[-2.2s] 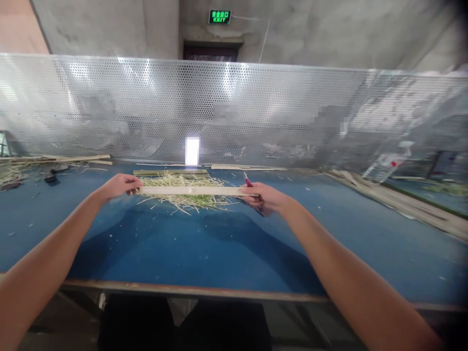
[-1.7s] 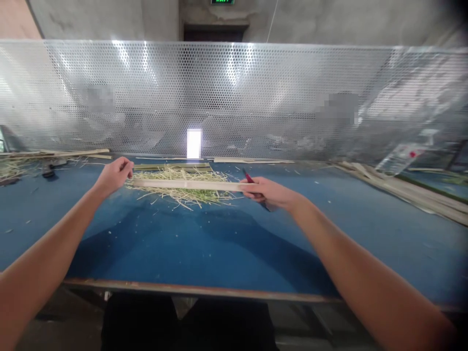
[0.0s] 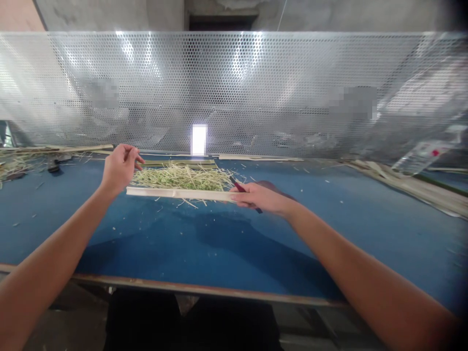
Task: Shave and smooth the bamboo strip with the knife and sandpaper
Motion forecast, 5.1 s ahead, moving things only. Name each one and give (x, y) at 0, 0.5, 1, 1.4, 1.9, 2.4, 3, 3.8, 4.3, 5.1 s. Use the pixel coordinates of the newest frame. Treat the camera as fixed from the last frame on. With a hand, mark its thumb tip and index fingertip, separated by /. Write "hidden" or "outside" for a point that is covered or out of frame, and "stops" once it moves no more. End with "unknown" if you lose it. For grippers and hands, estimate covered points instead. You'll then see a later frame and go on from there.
long pale bamboo strip: (186, 194) (187, 189) (176, 190) (171, 187) (166, 185) (164, 185) (164, 188) (163, 189) (157, 188) (161, 194)
red-handled knife: (242, 190) (246, 189) (248, 194) (252, 193) (248, 183) (245, 186) (238, 193) (233, 199) (245, 189) (242, 192)
left hand: (139, 151)/(141, 156) (165, 179)/(163, 174) (176, 194)/(176, 185) (174, 192)/(173, 183) (169, 189)/(168, 181) (169, 189)/(167, 180) (170, 191)/(169, 184) (170, 193)/(170, 186) (166, 193)/(166, 186) (167, 197)/(167, 192)
right hand: (228, 197)/(233, 204) (230, 193)/(237, 199) (233, 186)/(238, 203) (237, 178)/(239, 198) (235, 186)/(237, 192) (236, 187)/(238, 193) (236, 193)/(230, 196) (239, 197)/(232, 199) (246, 189)/(244, 192) (232, 194)/(238, 202)

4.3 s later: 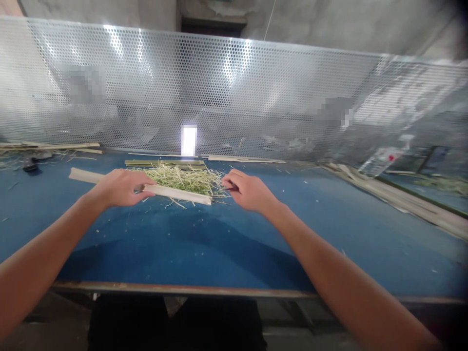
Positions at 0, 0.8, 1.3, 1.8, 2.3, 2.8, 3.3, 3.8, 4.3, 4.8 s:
long pale bamboo strip: (145, 187) (149, 194) (147, 204) (141, 208) stops
red-handled knife: (231, 188) (228, 192) (218, 203) (213, 209) (213, 215) (212, 216) (229, 198) (212, 214) (212, 213) (223, 208)
left hand: (153, 193)/(154, 185) (154, 197)/(155, 191) (159, 204)/(157, 202) (171, 211)/(161, 211) (176, 214)/(160, 211) (176, 212)/(165, 213) stops
right hand: (232, 189)/(231, 191) (219, 193)/(225, 201) (209, 206)/(207, 209) (204, 215)/(203, 206) (216, 215)/(211, 219) (213, 216)/(212, 221) (223, 204)/(219, 206) (214, 216)/(214, 218) (214, 210)/(220, 224) (216, 211)/(214, 209)

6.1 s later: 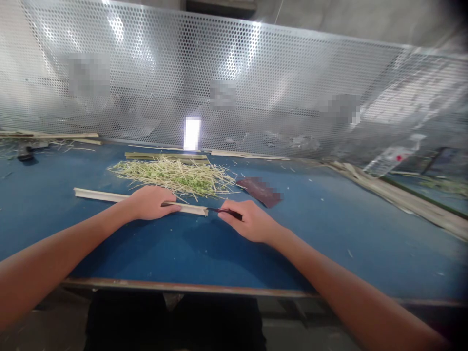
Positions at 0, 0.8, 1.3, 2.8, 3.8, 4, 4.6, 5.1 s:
red-handled knife: (227, 212) (215, 211) (214, 208) (214, 207) (211, 209) (210, 205) stops
right hand: (219, 213)/(224, 221) (215, 201)/(227, 222) (220, 203)/(226, 215) (218, 201)/(226, 213) (213, 201)/(227, 221) (212, 199)/(225, 219) (211, 207)/(220, 215) (210, 208)/(219, 217)

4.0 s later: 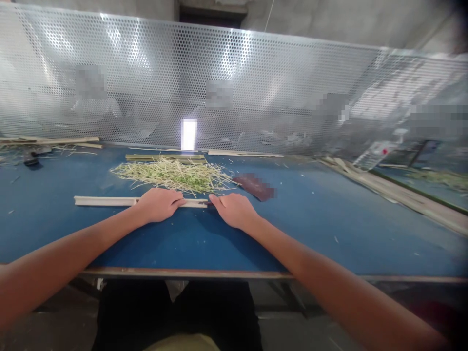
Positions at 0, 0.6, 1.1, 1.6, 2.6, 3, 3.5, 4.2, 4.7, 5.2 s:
right hand: (210, 196)/(222, 214) (209, 203)/(218, 210) (208, 204)/(218, 213) (210, 208)/(214, 210) (211, 206)/(209, 207) (209, 209)/(211, 214) (210, 202)/(210, 205) (208, 206)/(212, 210) (208, 201)/(211, 206) (207, 206)/(212, 209)

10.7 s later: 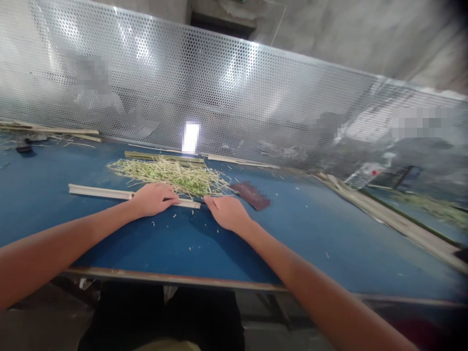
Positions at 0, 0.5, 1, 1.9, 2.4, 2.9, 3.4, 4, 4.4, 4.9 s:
right hand: (205, 197)/(213, 214) (209, 195)/(213, 209) (208, 193)/(210, 207) (208, 193)/(211, 208) (207, 193)/(211, 207) (205, 197)/(207, 207) (204, 195)/(205, 207) (207, 193)/(211, 207) stops

